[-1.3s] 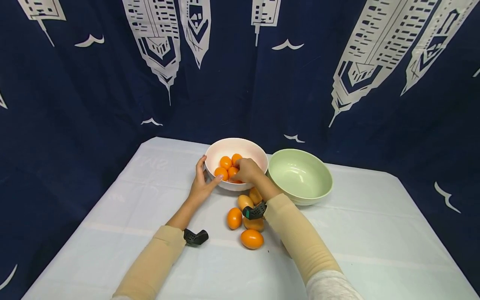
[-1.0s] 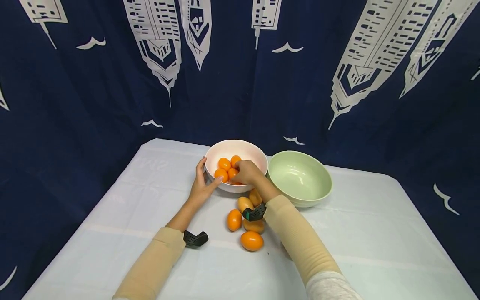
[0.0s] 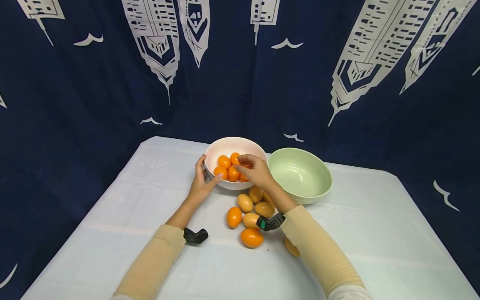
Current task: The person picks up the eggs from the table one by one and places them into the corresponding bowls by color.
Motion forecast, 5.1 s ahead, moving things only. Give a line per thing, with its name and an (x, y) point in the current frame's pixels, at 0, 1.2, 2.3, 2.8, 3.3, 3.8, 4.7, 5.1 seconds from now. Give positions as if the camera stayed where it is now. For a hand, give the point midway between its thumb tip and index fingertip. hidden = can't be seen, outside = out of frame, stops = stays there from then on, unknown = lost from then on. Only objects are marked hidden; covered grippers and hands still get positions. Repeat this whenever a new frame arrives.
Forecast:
orange egg: (252, 238) (252, 238) (252, 238) (252, 238) (251, 240) (252, 240) (250, 231) (249, 221)
right hand: (242, 163) (256, 190) (254, 223) (255, 229) (252, 239) (250, 243) (249, 233) (248, 222)

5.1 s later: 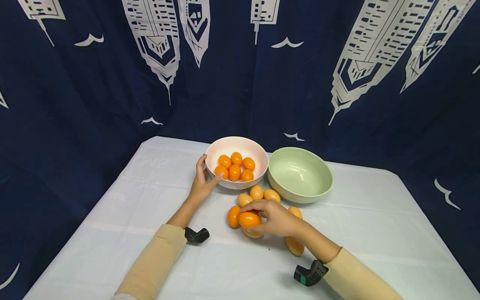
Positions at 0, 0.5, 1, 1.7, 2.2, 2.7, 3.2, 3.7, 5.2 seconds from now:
orange egg: (250, 220) (249, 202) (247, 184) (245, 170) (241, 171) (236, 173) (235, 176) stops
right hand: (249, 221) (247, 203) (247, 184) (245, 167) (243, 167) (237, 171) (238, 175) (237, 176) (242, 167)

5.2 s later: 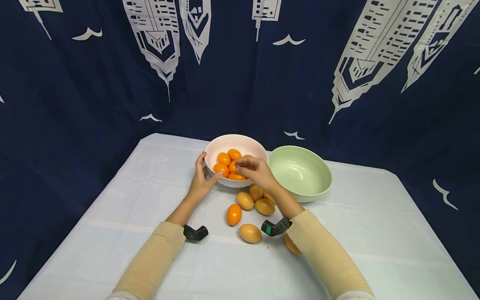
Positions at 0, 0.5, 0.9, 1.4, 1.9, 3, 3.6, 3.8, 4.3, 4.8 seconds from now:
orange egg: (234, 214) (234, 214) (234, 214) (234, 214) (234, 215) (231, 215) (231, 210) (232, 207) (235, 194) (239, 176)
right hand: (242, 166) (242, 176) (238, 189) (237, 198) (233, 209) (231, 215) (233, 210) (233, 207) (237, 195) (242, 177)

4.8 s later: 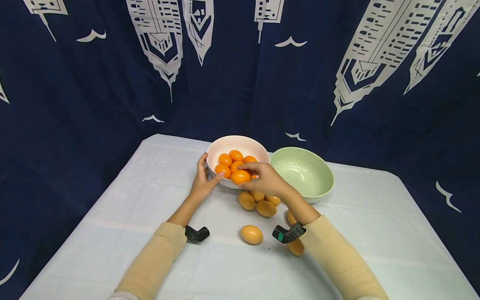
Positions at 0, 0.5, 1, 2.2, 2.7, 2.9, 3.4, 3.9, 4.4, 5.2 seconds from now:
orange egg: (241, 178) (245, 170) (246, 166) (248, 163) (246, 167) (246, 169) (246, 171) (248, 172) stops
right hand: (243, 178) (247, 168) (249, 165) (251, 163) (251, 169) (251, 171) (252, 171) (251, 164) (256, 164) (278, 163)

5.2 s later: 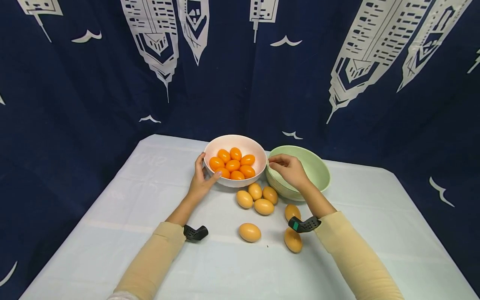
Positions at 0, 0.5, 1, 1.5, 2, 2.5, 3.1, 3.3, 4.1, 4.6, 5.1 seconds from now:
right hand: (275, 162) (296, 164) (317, 169) (332, 171) (327, 179) stops

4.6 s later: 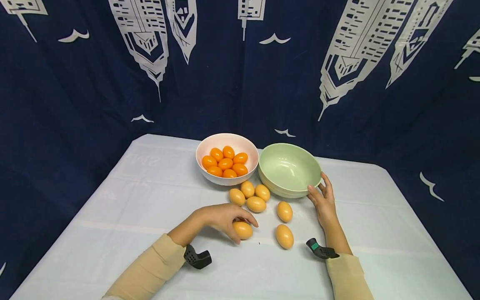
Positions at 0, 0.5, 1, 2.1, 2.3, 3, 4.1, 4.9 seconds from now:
tan egg: (241, 230) (242, 229) (246, 223) (273, 182) (278, 176) (288, 172) (286, 174) (287, 176)
left hand: (253, 236) (252, 236) (257, 227) (285, 180) (291, 174) (300, 169) (296, 175) (297, 174)

